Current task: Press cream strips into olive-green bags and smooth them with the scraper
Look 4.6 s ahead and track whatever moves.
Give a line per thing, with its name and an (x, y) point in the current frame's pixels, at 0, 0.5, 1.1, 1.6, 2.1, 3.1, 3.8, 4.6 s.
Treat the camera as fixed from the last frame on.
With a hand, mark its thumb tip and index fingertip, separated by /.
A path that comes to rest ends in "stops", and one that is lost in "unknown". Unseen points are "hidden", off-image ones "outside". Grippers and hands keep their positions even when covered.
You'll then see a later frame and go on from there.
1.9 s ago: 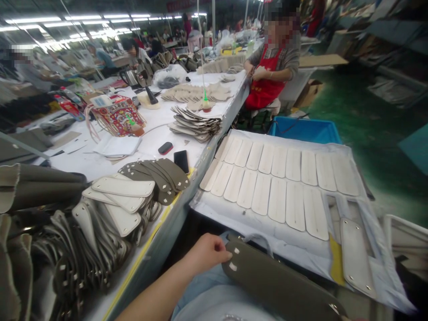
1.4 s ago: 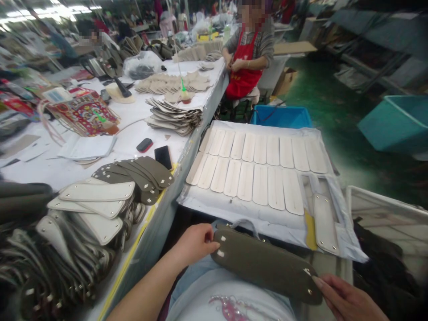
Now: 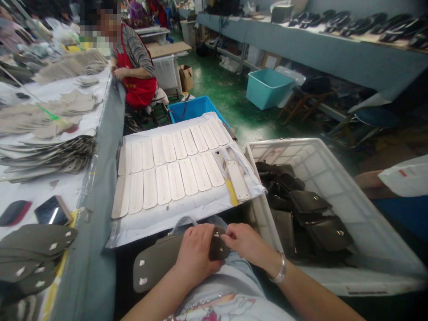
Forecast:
olive-green bag with studded base: (179, 258) (177, 256) (177, 254) (171, 256) (172, 254) (180, 255) (176, 255) (168, 257)
left hand: (219, 260)/(217, 228) (225, 265)/(223, 241) (124, 273)/(122, 279) (127, 263)/(123, 273) (128, 265)/(125, 273) (176, 281)/(173, 238) (176, 276)/(174, 241) (146, 258)/(152, 244)
right hand: (223, 235)/(228, 243) (223, 235)/(228, 238) (150, 288)/(133, 254) (149, 285)/(138, 250) (146, 285)/(137, 250) (199, 272)/(186, 234) (186, 276)/(175, 253) (187, 259)/(175, 236)

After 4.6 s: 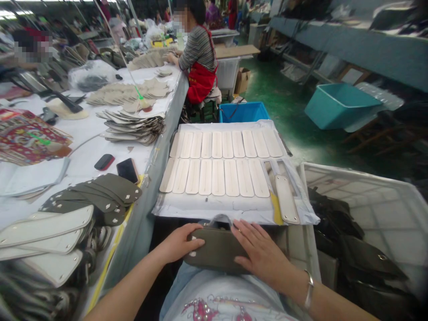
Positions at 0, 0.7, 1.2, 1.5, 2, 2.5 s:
olive-green bag with studded base: (222, 250) (232, 256) (233, 258) (234, 260) (236, 263) (237, 263)
left hand: (203, 241)/(206, 230) (202, 247)/(206, 234) (199, 250)/(203, 232) (202, 249)/(203, 230) (202, 254)/(206, 234) (243, 269)/(246, 229)
right hand: (240, 260)/(232, 232) (290, 300)/(268, 263) (287, 258)/(276, 239) (278, 256)/(271, 244) (279, 269)/(265, 246) (259, 280)/(247, 241)

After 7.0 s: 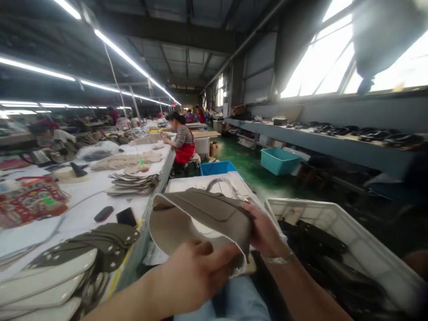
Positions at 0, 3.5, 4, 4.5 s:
olive-green bag with open base: (201, 227) (220, 287) stops
left hand: (222, 276)/(238, 267) (181, 247)/(181, 247) (192, 249)/(192, 240) (196, 249)/(196, 239)
right hand: (243, 199)/(228, 200) (233, 211)/(235, 210) unknown

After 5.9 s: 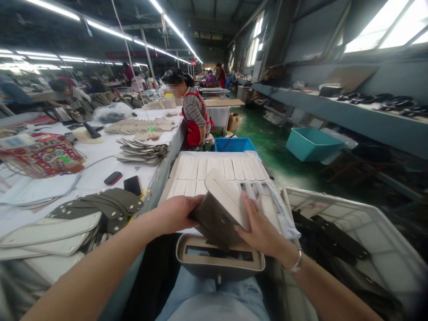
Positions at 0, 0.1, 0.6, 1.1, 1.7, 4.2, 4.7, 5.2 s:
olive-green bag with open base: (219, 260) (219, 260) (226, 267) (216, 260) (216, 262) (218, 287) (205, 277) (209, 273)
cream strip: (227, 197) (225, 203) (224, 227) (210, 252) (218, 248) (230, 251) (217, 254) (219, 252)
dark olive insert block: (215, 223) (213, 228) (215, 246) (182, 244) hidden hidden hidden hidden
left hand: (198, 224)/(206, 204) (191, 227)/(200, 211) (189, 249)/(196, 237) (176, 250)/(176, 232) (212, 251)/(211, 256) (232, 275)/(241, 258) (182, 245)/(177, 253) (183, 245)/(176, 257)
right hand: (237, 225)/(243, 192) (235, 230)/(239, 196) (238, 253)/(232, 223) (233, 267)/(216, 250) (229, 275)/(218, 251) unknown

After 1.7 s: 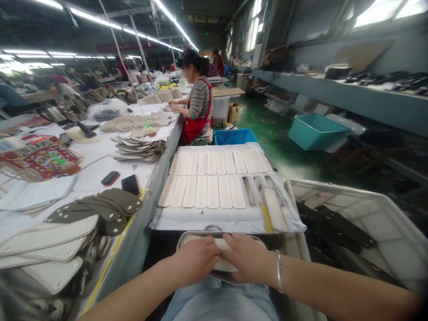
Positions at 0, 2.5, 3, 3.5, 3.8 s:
olive-green bag with open base: (221, 257) (225, 276) (212, 269) (216, 265) (219, 266)
cream strip: (221, 250) (233, 251) (220, 254) stops
left hand: (213, 254)/(212, 258) (236, 278)/(245, 258) (182, 246)/(178, 256) (184, 246)/(177, 260) (182, 242)/(177, 255)

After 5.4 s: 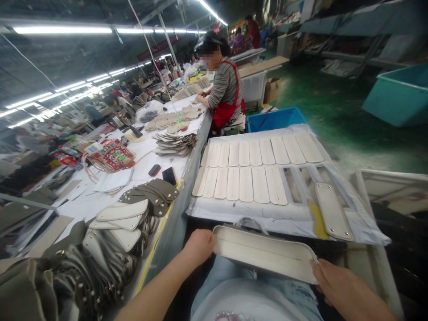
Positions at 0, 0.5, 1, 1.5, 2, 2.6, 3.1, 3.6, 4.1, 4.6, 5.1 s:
olive-green bag with open base: (263, 257) (263, 257) (263, 254) (264, 255) (263, 254) (263, 255) (265, 255) (268, 255) (255, 256) (254, 255) (253, 252)
cream strip: (263, 253) (263, 253) (263, 251) (264, 253) (263, 252) (263, 253) (265, 253) (268, 252) (255, 254) (254, 252) (253, 249)
left hand: (216, 235)/(213, 249) (213, 231)/(209, 246) (214, 238)/(207, 249) (212, 241)/(207, 245) (212, 241)/(208, 244) (215, 233)/(208, 247) (216, 234)/(207, 245) (219, 237)/(205, 245) (296, 288)/(304, 279) (298, 286)/(302, 273) (296, 248)/(300, 249)

